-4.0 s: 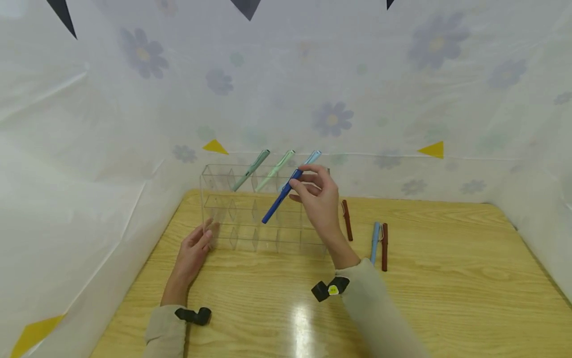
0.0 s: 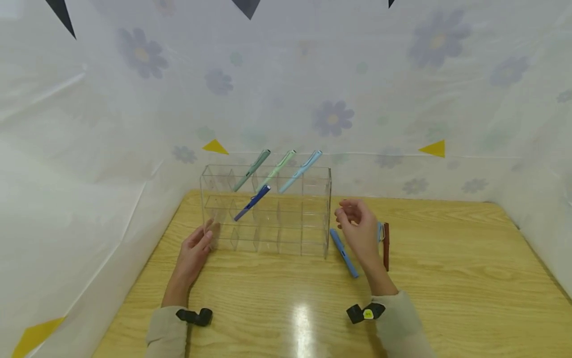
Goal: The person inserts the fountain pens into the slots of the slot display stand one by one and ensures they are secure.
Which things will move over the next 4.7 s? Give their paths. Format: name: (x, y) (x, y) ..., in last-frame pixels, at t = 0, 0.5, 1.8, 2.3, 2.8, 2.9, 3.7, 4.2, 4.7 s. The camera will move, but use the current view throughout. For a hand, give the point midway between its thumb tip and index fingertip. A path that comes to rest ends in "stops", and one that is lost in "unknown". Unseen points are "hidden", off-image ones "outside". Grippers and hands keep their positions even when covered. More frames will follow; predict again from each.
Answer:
bright blue fountain pen: (344, 254) (344, 254) (358, 232) (360, 226) (341, 219) (336, 217) (301, 192) (282, 196) (274, 204)
right hand: (340, 208) (337, 228) (363, 206) (366, 199) (354, 196) (350, 195) (319, 178) (301, 184) (290, 189)

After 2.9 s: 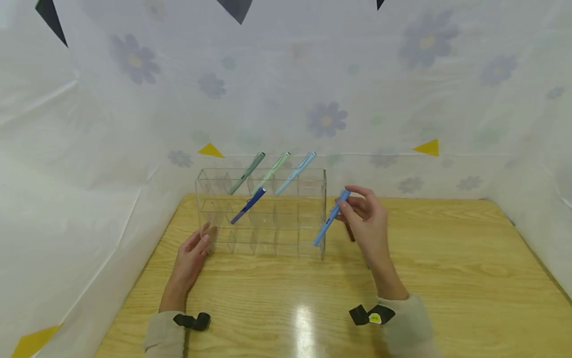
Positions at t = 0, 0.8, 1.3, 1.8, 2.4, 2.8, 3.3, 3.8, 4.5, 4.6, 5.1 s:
bright blue fountain pen: (332, 218) (297, 193) (278, 198) (271, 207) stops
right hand: (345, 196) (314, 179) (296, 185) (285, 191) (291, 192) (308, 193) (346, 205) (375, 210) (378, 225) (377, 227) (368, 232)

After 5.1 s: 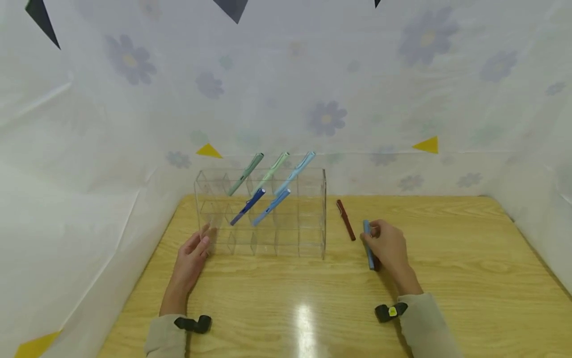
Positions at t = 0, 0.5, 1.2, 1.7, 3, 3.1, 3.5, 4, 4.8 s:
grey-blue fountain pen: (369, 245) (374, 240) (386, 225) (367, 221) (310, 193) (307, 194) (294, 202) stops
right hand: (368, 231) (373, 225) (383, 204) (378, 200) (331, 180) (325, 182) (307, 188) (306, 190) (318, 195)

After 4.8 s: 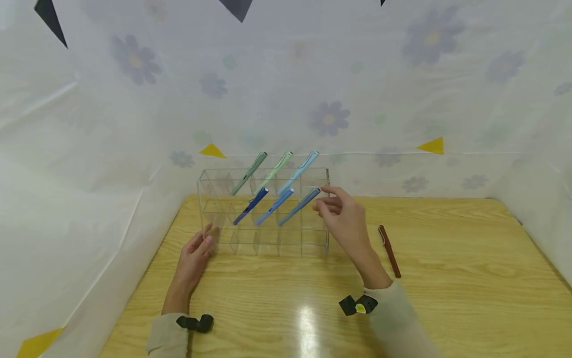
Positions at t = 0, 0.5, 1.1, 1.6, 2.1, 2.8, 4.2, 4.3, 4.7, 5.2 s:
dark red fountain pen: (351, 223) (351, 223) (351, 223) (349, 221) (349, 221) (352, 214) (356, 212) (351, 215) (330, 219) (307, 223)
right hand: (321, 195) (347, 192) (353, 205) (354, 214) (354, 222) (358, 214) (352, 194) (348, 196) (329, 198) (312, 198)

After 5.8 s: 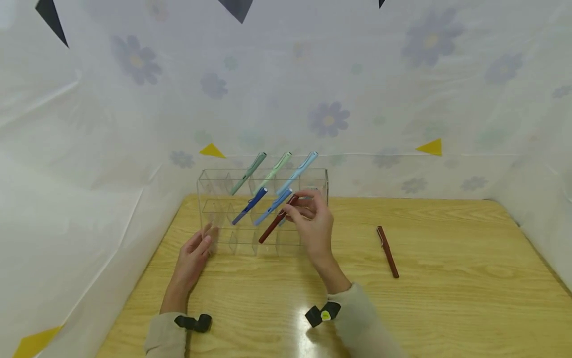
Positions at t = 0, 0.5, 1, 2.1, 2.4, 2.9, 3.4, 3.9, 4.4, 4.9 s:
dark red fountain pen: (279, 219) (263, 227) (252, 233) stops
right hand: (292, 202) (271, 212) (261, 220) (270, 223) (281, 220) (311, 214) (352, 210) (383, 208) (386, 223) (383, 234)

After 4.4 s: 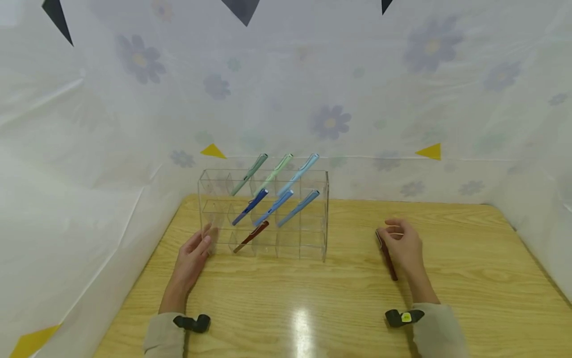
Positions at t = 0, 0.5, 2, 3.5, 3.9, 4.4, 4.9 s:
dark red fountain pen: (387, 255) (387, 255) (365, 231) (282, 231) (274, 237) stops
right hand: (385, 225) (382, 236) (377, 212) (293, 221) (285, 227) (289, 226) (295, 226)

